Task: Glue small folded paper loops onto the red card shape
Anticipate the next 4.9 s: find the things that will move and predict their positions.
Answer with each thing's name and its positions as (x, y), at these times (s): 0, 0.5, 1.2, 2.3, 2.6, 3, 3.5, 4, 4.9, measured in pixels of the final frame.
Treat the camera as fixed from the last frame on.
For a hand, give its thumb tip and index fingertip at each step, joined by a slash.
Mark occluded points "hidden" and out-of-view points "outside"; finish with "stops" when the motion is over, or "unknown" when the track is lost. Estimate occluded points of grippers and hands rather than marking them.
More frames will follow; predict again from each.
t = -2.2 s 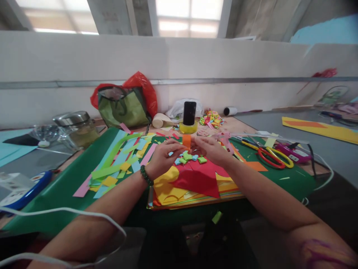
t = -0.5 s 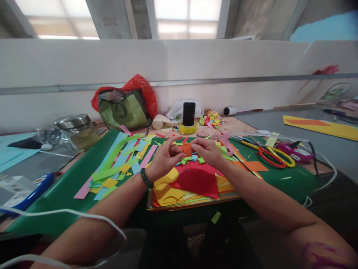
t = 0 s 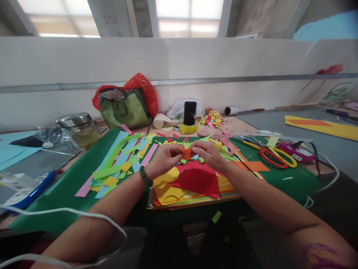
orange paper strip: (186, 153) (188, 152) (187, 156) (180, 153) (181, 152) (178, 149) (178, 145) (187, 152) (190, 158)
scissors with red and yellow handles: (270, 153) (270, 153) (270, 153) (270, 153) (270, 153) (265, 149) (329, 181) (295, 225) (237, 200)
left hand: (184, 155)/(186, 159) (189, 158)/(186, 155) (186, 157)/(186, 158) (179, 150)/(178, 150) (184, 153)/(180, 150) (179, 150)/(175, 147) (180, 146)/(173, 144) (185, 153)/(179, 149) (188, 158)/(183, 155)
right hand: (191, 148)/(190, 153) (190, 152)/(190, 142) (188, 153)/(189, 144) unknown

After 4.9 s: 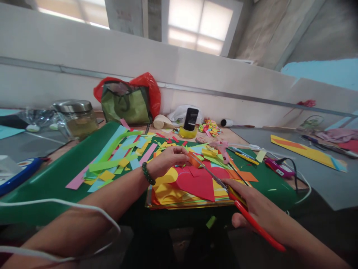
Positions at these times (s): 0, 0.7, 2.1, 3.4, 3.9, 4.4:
orange paper strip: (194, 160) (194, 160) (191, 158) (189, 165) (180, 154) (173, 144)
scissors with red and yellow handles: (238, 202) (236, 201) (245, 198) (234, 206) hidden hidden
left hand: (193, 160)/(187, 157) (192, 160)/(187, 158) (191, 162)/(189, 160) (192, 167)/(191, 168) (185, 152)/(182, 151) (173, 144)/(172, 140)
right hand: (223, 217)/(215, 180) (221, 212)/(215, 187) (245, 214)/(223, 177) (216, 209)/(219, 187) unknown

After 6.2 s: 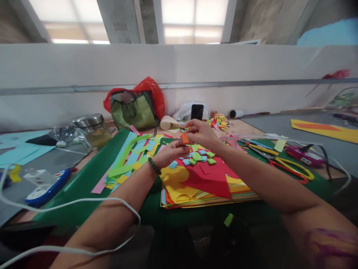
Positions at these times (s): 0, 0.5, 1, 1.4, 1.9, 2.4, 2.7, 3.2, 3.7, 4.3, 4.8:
left hand: (188, 149)/(191, 144) (160, 128)/(156, 133) (167, 129)/(162, 136) (153, 127)/(155, 124) (182, 139)/(185, 137) (176, 136)/(176, 134) (161, 127)/(160, 122) (166, 132)/(169, 127) (181, 143)/(181, 141) (173, 146)/(170, 144) (180, 137)/(178, 141)
right hand: (189, 134)/(186, 128) (191, 146)/(190, 146) (169, 154)/(165, 146) (192, 151)/(194, 149) (199, 115)/(199, 123) (179, 134)/(182, 135) (181, 145)/(185, 146) (192, 142)/(194, 146) (181, 139)/(184, 144) (216, 103)/(220, 117) (176, 126)/(180, 131)

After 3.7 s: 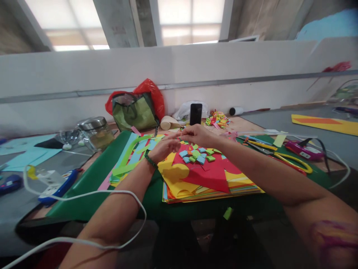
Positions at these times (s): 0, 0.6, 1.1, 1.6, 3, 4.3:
left hand: (180, 142)/(181, 139) (173, 144)/(170, 143) (179, 135)/(177, 139) (181, 134)/(180, 139) (176, 135)/(175, 131) (183, 134)/(181, 140)
right hand: (180, 138)/(183, 142) (212, 102)/(217, 115) (175, 125)/(179, 130) (167, 141)/(174, 147) (178, 136)/(182, 141) (188, 151)/(188, 152)

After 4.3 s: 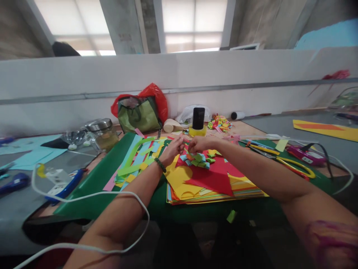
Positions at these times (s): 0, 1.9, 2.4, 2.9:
left hand: (187, 136)/(185, 142) (196, 154)/(195, 158) (191, 156)/(192, 159) (193, 154)/(193, 157)
right hand: (191, 153)/(191, 154) (240, 54)/(241, 53) unknown

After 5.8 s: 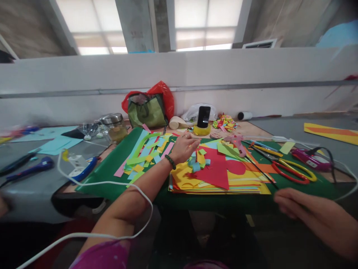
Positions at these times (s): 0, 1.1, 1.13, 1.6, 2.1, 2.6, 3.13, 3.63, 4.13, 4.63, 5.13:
cluster of green and blue paper loops: (199, 161) (192, 158) stops
long narrow yellow paper strip: hidden hidden hidden hidden hidden hidden (143, 175) (143, 175) (143, 175) (149, 170) (154, 154)
left hand: (198, 140)/(201, 142) (190, 135)/(186, 139) (190, 133)/(186, 138) (187, 131)/(189, 130) (190, 134)/(189, 136) (188, 129)/(187, 133) (145, 133)/(145, 139) (71, 264)/outside outside (145, 172)/(145, 178) (149, 169)/(145, 172)
right hand: (271, 199)/(266, 202) (183, 140)/(187, 133) (182, 138)/(187, 133) (185, 130)/(186, 127) (189, 131)/(184, 123) (180, 154)/(181, 154) (190, 146)/(189, 148) (191, 145)/(190, 146) (191, 144)/(186, 136) (196, 139)/(191, 137) (191, 140)/(189, 145)

